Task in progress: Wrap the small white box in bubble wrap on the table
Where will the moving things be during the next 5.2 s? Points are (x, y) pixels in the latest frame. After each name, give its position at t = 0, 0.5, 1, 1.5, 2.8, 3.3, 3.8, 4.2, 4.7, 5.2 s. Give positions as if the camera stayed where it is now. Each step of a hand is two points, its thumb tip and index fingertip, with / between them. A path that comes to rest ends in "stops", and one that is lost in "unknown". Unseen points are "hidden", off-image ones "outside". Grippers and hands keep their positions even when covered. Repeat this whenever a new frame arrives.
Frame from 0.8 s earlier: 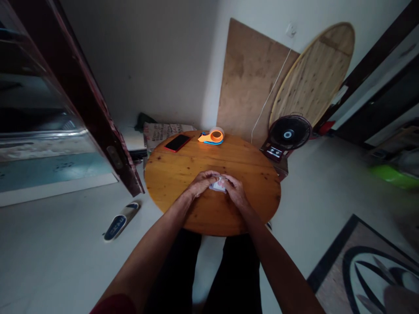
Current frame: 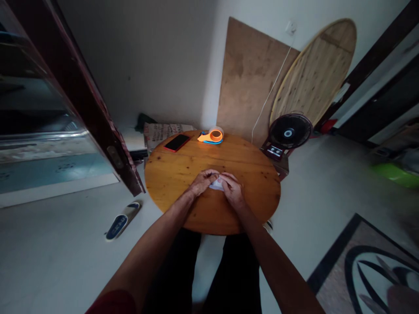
left hand: (221, 176)/(220, 176) (219, 175)/(220, 178) (219, 175)/(218, 175) (217, 175)/(217, 172) (215, 175)/(219, 174) (214, 176)/(219, 175) (215, 176)/(220, 175) (215, 176)/(218, 173) (202, 168)/(204, 166) (204, 167)/(206, 167)
right hand: (222, 181)/(217, 177) (219, 184)/(217, 178) (218, 185)/(220, 174) (218, 184)/(218, 177) (219, 183)/(222, 172) (218, 183)/(218, 175) (219, 184)/(218, 175) (222, 182)/(223, 173) (233, 178)/(228, 173) (229, 179)/(227, 173)

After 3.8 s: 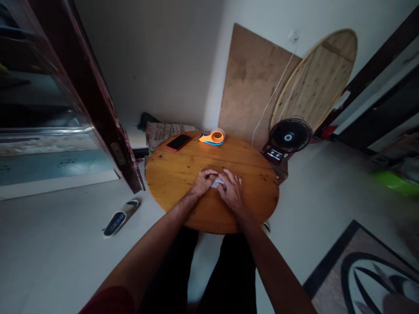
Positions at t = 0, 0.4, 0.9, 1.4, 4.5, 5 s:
pinkish bubble wrap sheet: (217, 181) (217, 180) (217, 180) (217, 180) (219, 171) (219, 172)
left hand: (215, 176)/(220, 175) (216, 176)/(218, 173) (203, 167)/(205, 165) (205, 167)/(206, 166) unknown
right hand: (218, 184)/(218, 175) (222, 182)/(224, 173) (232, 178)/(228, 173) (229, 180)/(227, 174) (236, 174)/(234, 172) (236, 176)/(237, 166)

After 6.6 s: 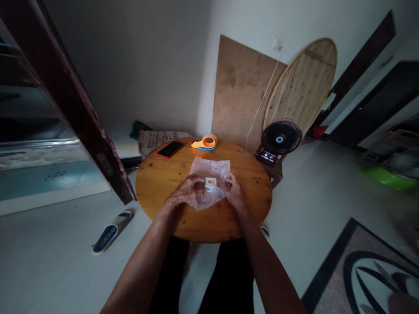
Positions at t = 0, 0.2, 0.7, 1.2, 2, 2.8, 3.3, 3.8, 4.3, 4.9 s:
small white box: (211, 184) (211, 184) (211, 184) (240, 178) (232, 179) (243, 177) stops
left hand: (206, 192)/(205, 185) (205, 198)/(205, 179) (207, 203)/(207, 179) (209, 204)/(207, 181) (210, 205)/(208, 181) (210, 204)/(207, 182) (210, 204)/(207, 182) (211, 205)/(207, 182) (211, 205)/(208, 181) (209, 201)/(207, 183)
right hand: (222, 186)/(227, 172) (219, 191)/(224, 174) (214, 191)/(216, 180) (241, 181)/(245, 176) (229, 182)/(227, 175) (232, 179)/(228, 176) (205, 181)/(203, 180) (218, 182)/(218, 176) stops

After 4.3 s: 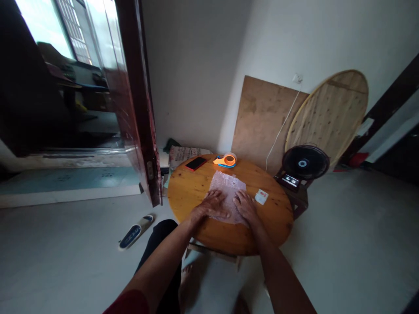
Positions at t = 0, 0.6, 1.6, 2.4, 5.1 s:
left hand: (229, 217)/(227, 195) (228, 213)/(226, 196) (223, 203)/(219, 199) (223, 204)/(218, 200) (227, 193)/(225, 184)

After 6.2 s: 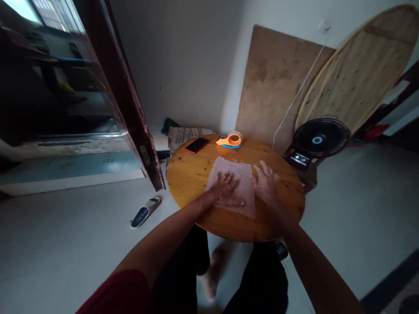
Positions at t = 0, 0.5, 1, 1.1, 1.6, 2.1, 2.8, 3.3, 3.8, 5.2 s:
small white box: hidden (267, 167) (239, 172) (245, 174) (237, 177) (234, 177) stops
left hand: (242, 205)/(240, 180) (244, 206)/(239, 180) (241, 195)/(236, 180) (243, 202)/(239, 180) (234, 192)/(230, 178) (235, 192)/(229, 176) (235, 193)/(229, 179) (235, 193)/(229, 178) (234, 193)/(229, 179) (230, 190)/(230, 174)
right hand: (254, 176)/(256, 166) (265, 171)/(266, 165) (239, 173)/(238, 171) (241, 173)/(241, 172) (234, 181)/(236, 172) (234, 183)/(236, 169) (235, 182)/(235, 174) (236, 182)/(234, 174) (236, 183)/(235, 174) (237, 186)/(235, 171)

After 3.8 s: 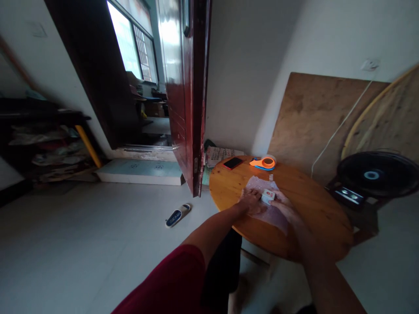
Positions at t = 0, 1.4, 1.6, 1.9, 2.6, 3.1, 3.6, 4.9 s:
right hand: (270, 201)/(270, 193) (271, 204)/(270, 191) (274, 202)/(272, 191) (279, 199)/(276, 192) (271, 204)/(271, 194) (282, 197)/(277, 192) (278, 197)/(277, 199) (271, 200)/(268, 197)

